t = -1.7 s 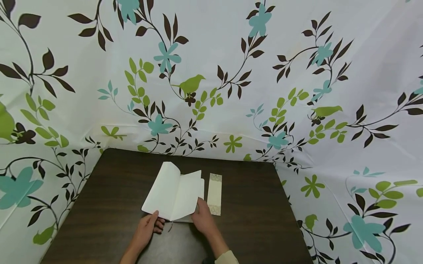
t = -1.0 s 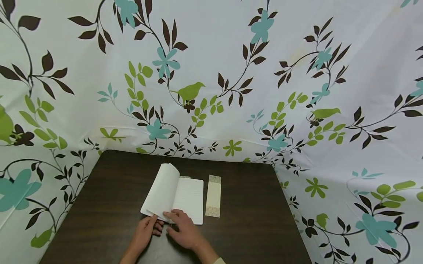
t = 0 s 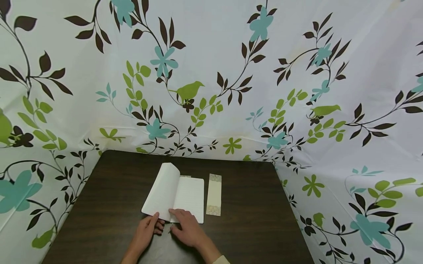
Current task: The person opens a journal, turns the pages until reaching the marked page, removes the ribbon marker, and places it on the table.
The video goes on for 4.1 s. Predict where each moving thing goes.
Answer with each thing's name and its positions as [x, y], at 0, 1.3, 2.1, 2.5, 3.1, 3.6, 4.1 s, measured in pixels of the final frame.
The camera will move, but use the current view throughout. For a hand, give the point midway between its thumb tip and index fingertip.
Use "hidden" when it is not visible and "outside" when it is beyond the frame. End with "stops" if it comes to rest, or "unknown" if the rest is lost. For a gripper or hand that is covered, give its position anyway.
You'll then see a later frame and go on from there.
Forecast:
right hand: [166, 222] [186, 216] [189, 201] [174, 211] [162, 222] [167, 221] [180, 220]

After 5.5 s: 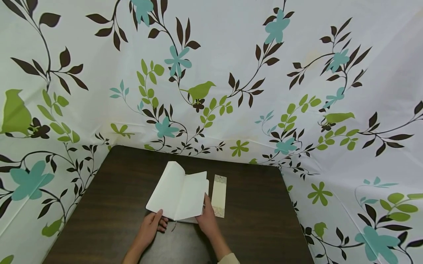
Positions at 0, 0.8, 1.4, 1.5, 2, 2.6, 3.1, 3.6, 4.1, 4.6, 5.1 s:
right hand: [193, 201] [163, 215] [165, 217] [170, 217] [188, 215] [189, 216] stops

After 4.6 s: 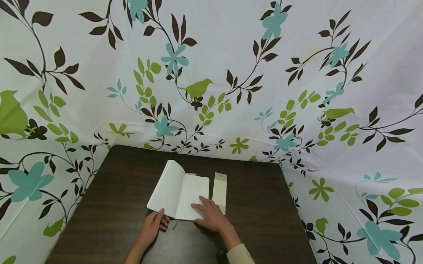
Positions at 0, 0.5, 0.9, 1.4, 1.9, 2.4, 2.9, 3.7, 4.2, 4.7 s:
right hand: [190, 216] [192, 216] [200, 207] [191, 199] [172, 207] [166, 212] [178, 214] [188, 216] [194, 210] [193, 197]

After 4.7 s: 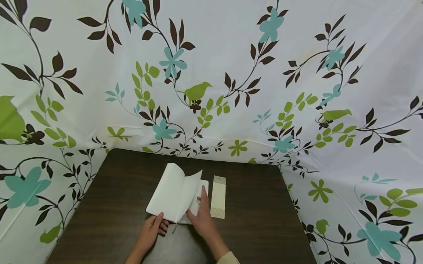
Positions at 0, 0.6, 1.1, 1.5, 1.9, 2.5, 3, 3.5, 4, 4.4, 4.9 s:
right hand: [192, 200] [172, 211] [164, 217] [163, 218] [168, 217] [185, 217] [187, 218] [195, 206] [182, 204] [168, 215] [166, 218]

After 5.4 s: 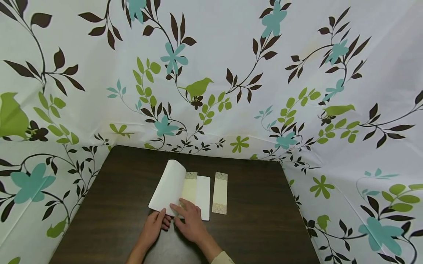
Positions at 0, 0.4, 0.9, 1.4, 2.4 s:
cream bookmark with patterned ends: [189, 193] [189, 193] [188, 194] [188, 194] [211, 190]
right hand: [170, 214] [188, 201] [191, 201] [190, 202] [216, 198]

